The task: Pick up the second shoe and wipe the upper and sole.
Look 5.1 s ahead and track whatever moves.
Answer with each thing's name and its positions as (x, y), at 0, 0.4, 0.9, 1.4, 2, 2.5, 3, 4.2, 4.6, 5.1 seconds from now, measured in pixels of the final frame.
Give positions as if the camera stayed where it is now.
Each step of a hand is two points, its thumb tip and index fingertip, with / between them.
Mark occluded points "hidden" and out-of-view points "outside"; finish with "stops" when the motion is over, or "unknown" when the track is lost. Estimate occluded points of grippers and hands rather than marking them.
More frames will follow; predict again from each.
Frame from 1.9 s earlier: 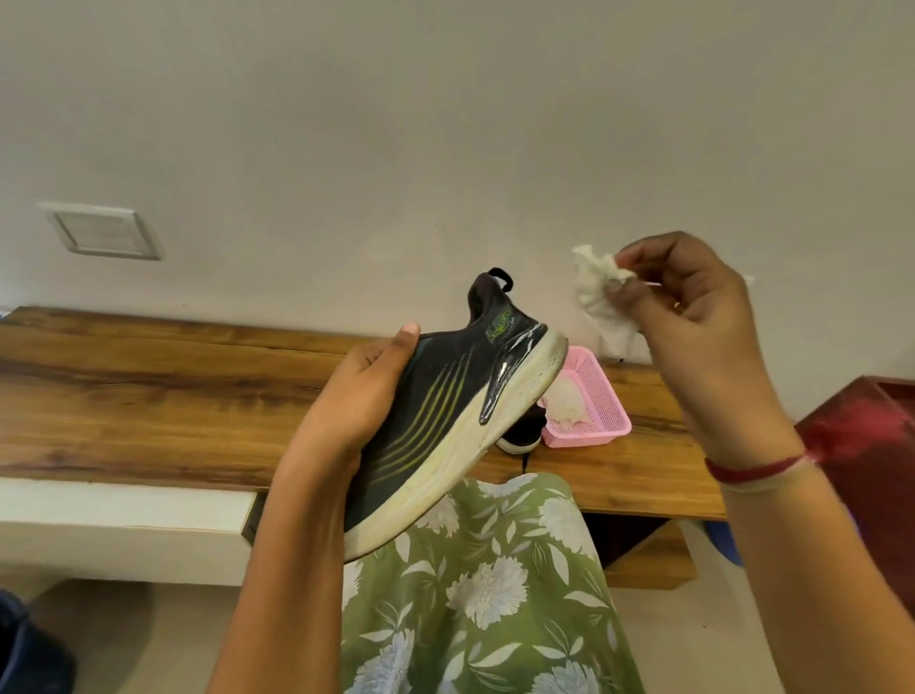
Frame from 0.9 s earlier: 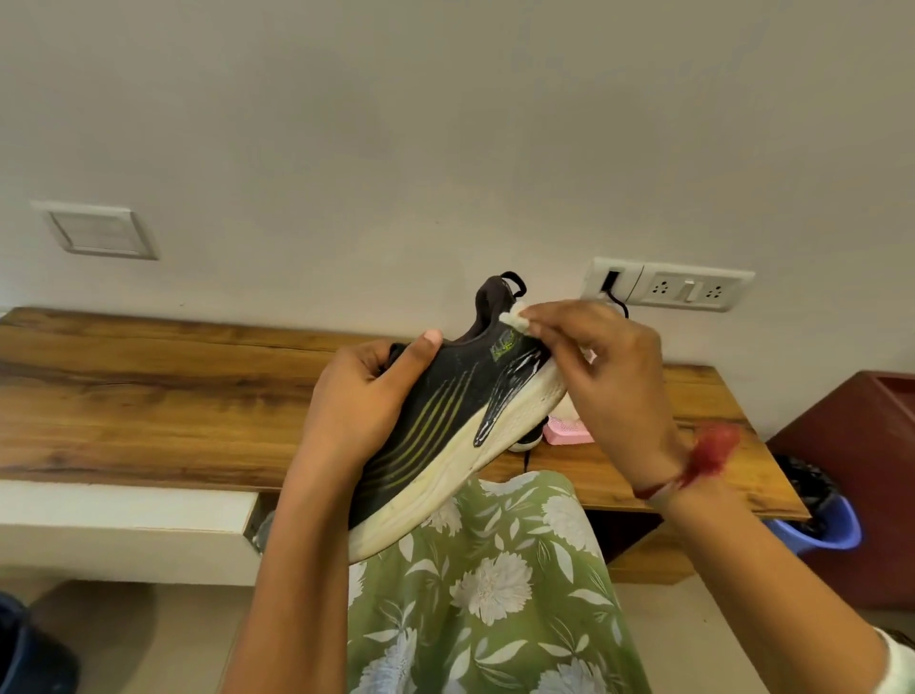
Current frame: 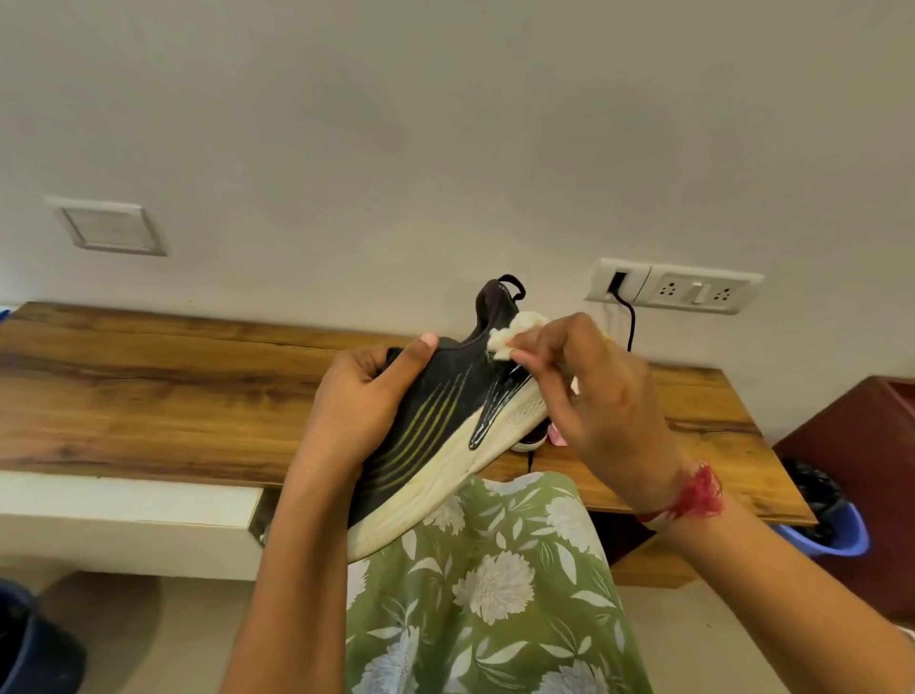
black sneaker with white sole: (440, 415) (431, 416) (449, 409) (441, 419) (447, 413) (442, 401) (433, 394) (425, 396) (422, 415) (434, 410)
crumpled white wipe: (512, 335) (499, 349) (518, 304) (474, 366) (591, 290) (527, 308) (509, 312) (474, 281) (455, 358) (488, 282)
left hand: (443, 329)/(406, 398) (434, 325)/(402, 391) (442, 328)/(433, 378) (447, 324)/(418, 389) (413, 343)/(409, 401) (398, 343)/(412, 395) (382, 332)/(407, 364) (388, 327)/(379, 386) (406, 335)/(400, 389) (414, 338)/(406, 393)
right hand: (518, 352)/(526, 349) (505, 370)/(511, 371) (539, 315)/(544, 315) (490, 383)/(476, 381) (613, 263)/(607, 238) (544, 316)/(528, 311) (524, 337)/(520, 326) (470, 309)/(475, 268) (454, 371)/(444, 366) (458, 313)/(480, 265)

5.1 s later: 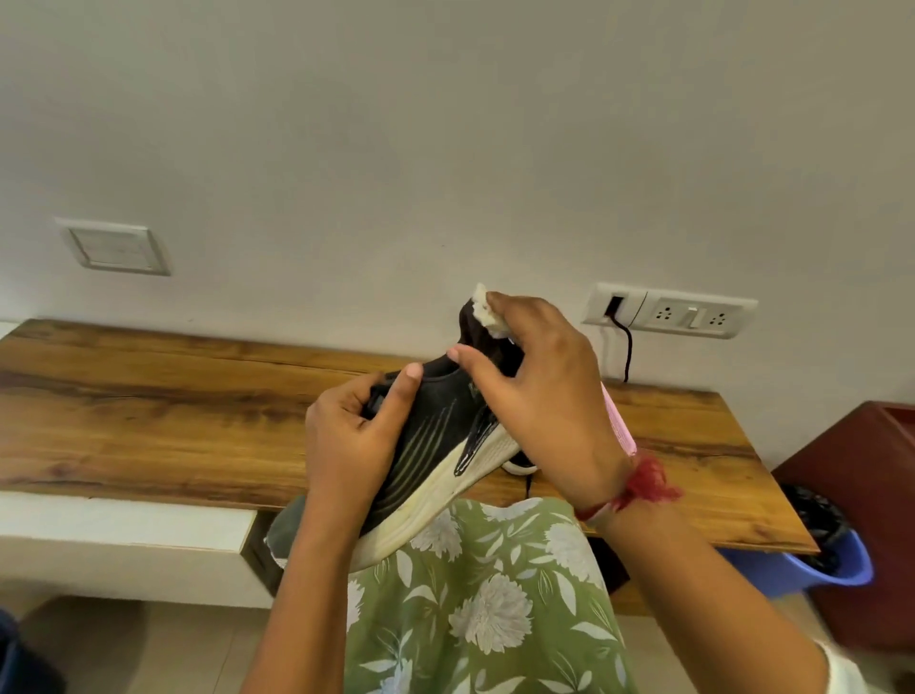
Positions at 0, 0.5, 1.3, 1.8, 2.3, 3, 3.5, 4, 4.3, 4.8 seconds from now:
black sneaker with white sole: (432, 436) (426, 449) (430, 445) (428, 445) (423, 439) (414, 437) (410, 437) (411, 431) stops
crumpled white wipe: (486, 310) (463, 346) (474, 350) (553, 314) (503, 365) (476, 400) (469, 402) (443, 445) (439, 444) (439, 475)
left hand: (413, 365)/(404, 419) (415, 378)/(390, 434) (418, 381)/(397, 429) (414, 373)/(396, 428) (400, 365)/(381, 423) (392, 358)/(368, 424) (384, 358)/(365, 425) (382, 355)/(361, 428) (381, 351)/(361, 424) (383, 349)/(366, 419)
right hand: (456, 340)/(479, 294) (485, 356)/(464, 350) (484, 366)/(466, 332) (541, 314)/(545, 299) (523, 388)/(499, 352) (493, 431)/(468, 394) (486, 418)/(464, 391) (460, 467)/(438, 446) (462, 463)/(439, 443) (458, 480)/(430, 467)

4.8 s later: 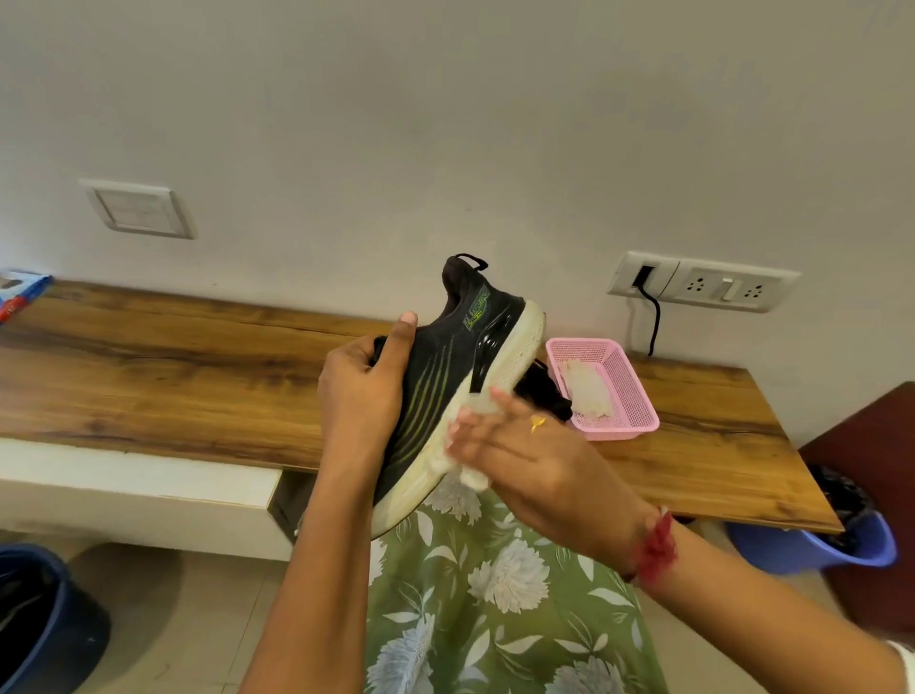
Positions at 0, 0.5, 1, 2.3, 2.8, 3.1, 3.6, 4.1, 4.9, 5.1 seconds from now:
crumpled white wipe: (466, 436) (520, 310) (464, 393) (475, 389) (515, 297) (467, 374) (486, 341) (489, 356) (492, 339) (472, 369)
left hand: (411, 309)/(393, 380) (418, 316)/(411, 372) (389, 315)/(384, 384) (400, 322)/(399, 389) (413, 317)/(400, 390) (413, 321)/(412, 387) (412, 322)/(406, 394) (413, 321)/(392, 391) (428, 322)/(416, 386) (412, 317)/(412, 382)
right hand: (485, 442)/(457, 429) (514, 332)/(512, 289) (494, 414)/(463, 363) (482, 438)/(457, 397) (531, 307)/(507, 287) (479, 414)/(461, 382) (506, 365)/(486, 326) (513, 358)/(483, 336) (514, 361)/(487, 322) (491, 375)/(451, 350)

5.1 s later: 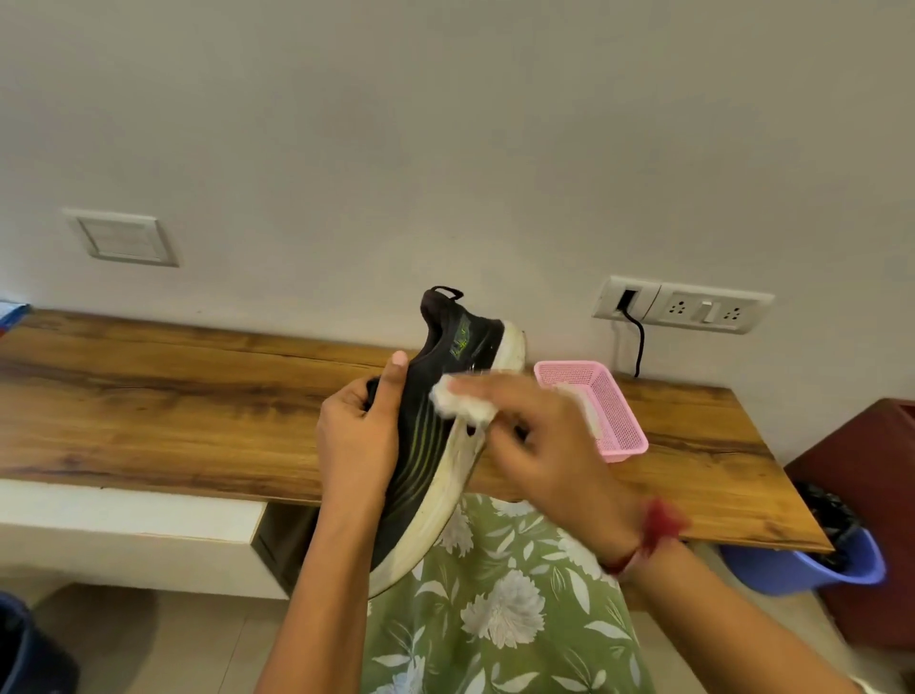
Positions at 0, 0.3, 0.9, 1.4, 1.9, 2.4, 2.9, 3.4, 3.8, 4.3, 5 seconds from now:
black sneaker with white sole: (433, 426) (451, 427) (431, 425) (420, 426) (440, 438) (414, 433) (408, 426) (410, 430) (406, 426) (405, 433) (394, 428)
crumpled white wipe: (460, 401) (532, 297) (468, 352) (450, 477) (459, 326) (438, 432) (462, 436) (428, 375) (442, 448) (432, 420) (437, 534)
left hand: (400, 349)/(400, 413) (453, 373)/(436, 382) (408, 348)/(411, 374) (388, 362)/(391, 381) (441, 373)/(410, 377) (399, 374)/(381, 383) (395, 362)/(373, 373) (397, 366)/(378, 373) (390, 372)/(374, 381) (385, 372)/(369, 390) (363, 383)/(336, 402)
right hand: (479, 407)/(439, 382) (526, 280)/(513, 283) (483, 427)/(465, 371) (474, 494)/(433, 466) (479, 340)/(452, 313) (458, 468)/(430, 426) (471, 440)/(418, 417) (444, 395)/(424, 374) (454, 499)/(425, 470) (454, 428)/(426, 409) (439, 602)/(420, 566)

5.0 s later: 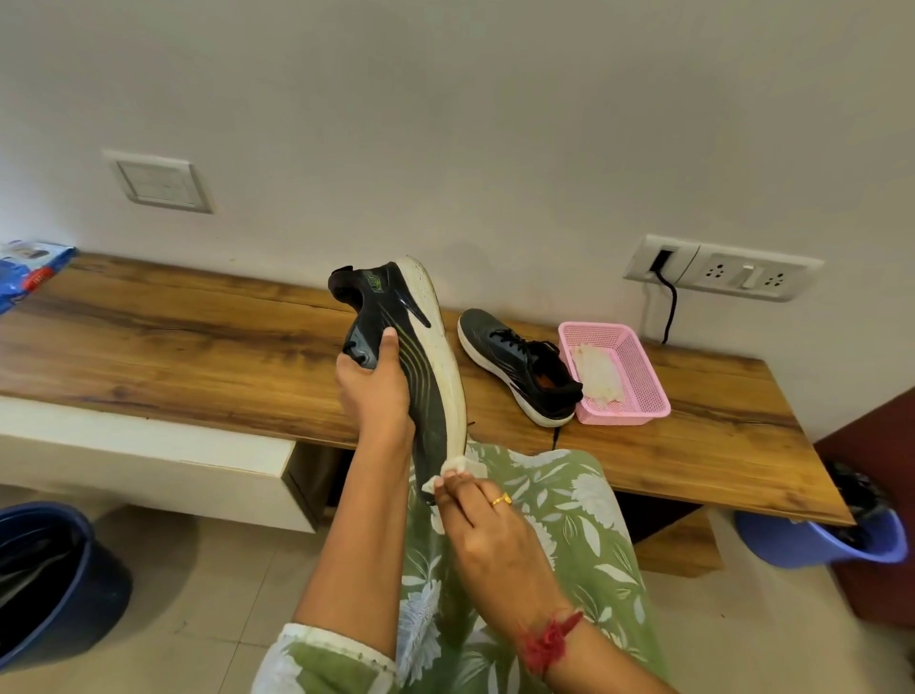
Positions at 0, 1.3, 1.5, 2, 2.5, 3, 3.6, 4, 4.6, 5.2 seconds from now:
black sneaker with white sole: (417, 372) (422, 356) (419, 349) (445, 299) (517, 355) (533, 337) (509, 366) (506, 359) (505, 354) (460, 382)
crumpled white wipe: (455, 472) (470, 425) (472, 446) (574, 349) (528, 254) (531, 230) (600, 275) (545, 350) (542, 370) (596, 374)
left hand: (389, 325)/(362, 345) (392, 319)/(374, 336) (394, 322)/(380, 339) (439, 297)/(417, 281) (482, 352)/(483, 323) (480, 290)/(485, 242) (517, 329)/(508, 343) (513, 315)/(507, 330) (510, 316)/(508, 337) (450, 330)/(453, 337)
right hand: (454, 533)/(438, 499) (478, 469)/(454, 438) (475, 487)/(452, 461) (579, 333)/(568, 322) (516, 232)/(513, 216) (525, 226)/(517, 226) (611, 261)/(595, 254) (565, 373)/(543, 340) (564, 387)/(540, 353) (621, 354)/(611, 336)

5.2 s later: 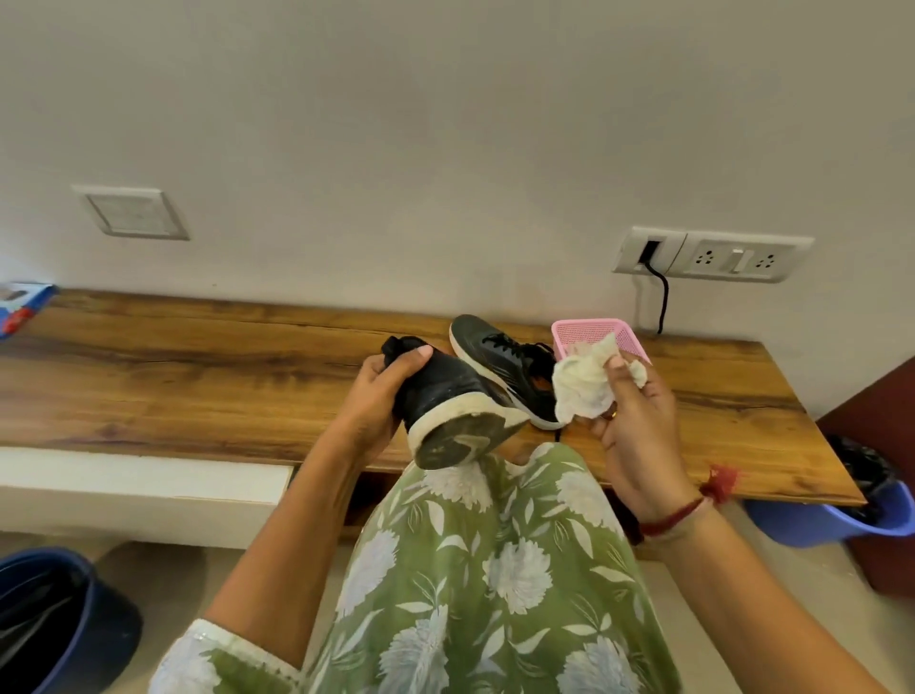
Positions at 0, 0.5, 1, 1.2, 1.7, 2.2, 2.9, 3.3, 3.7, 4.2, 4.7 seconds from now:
black sneaker with white sole: (450, 401) (423, 431) (418, 428) (423, 425) (432, 419) (431, 433) (452, 413) (461, 398) (443, 385) (450, 377) (445, 388)
crumpled white wipe: (589, 381) (570, 387) (536, 406) (534, 413) (491, 451) (532, 425) (499, 451) (469, 445) (543, 381) (451, 434) (480, 407)
left hand: (435, 349)/(440, 354) (392, 394)/(403, 394) (370, 377)/(382, 381) (381, 372)/(389, 380) (401, 367)/(406, 378) (400, 386)/(411, 381) (422, 361)/(429, 370) (422, 359)/(441, 372) (422, 334)/(436, 350) (434, 334)/(452, 346) (426, 343)/(448, 347)
right hand: (613, 358)/(601, 340) (564, 382)/(571, 365) (528, 408)/(522, 413) (529, 412)/(522, 414) (501, 465)/(495, 424) (539, 432)/(527, 412) (502, 469)/(500, 414) (492, 474)/(454, 431) (562, 386)/(546, 340) (455, 469)/(429, 411) (480, 422)/(473, 380)

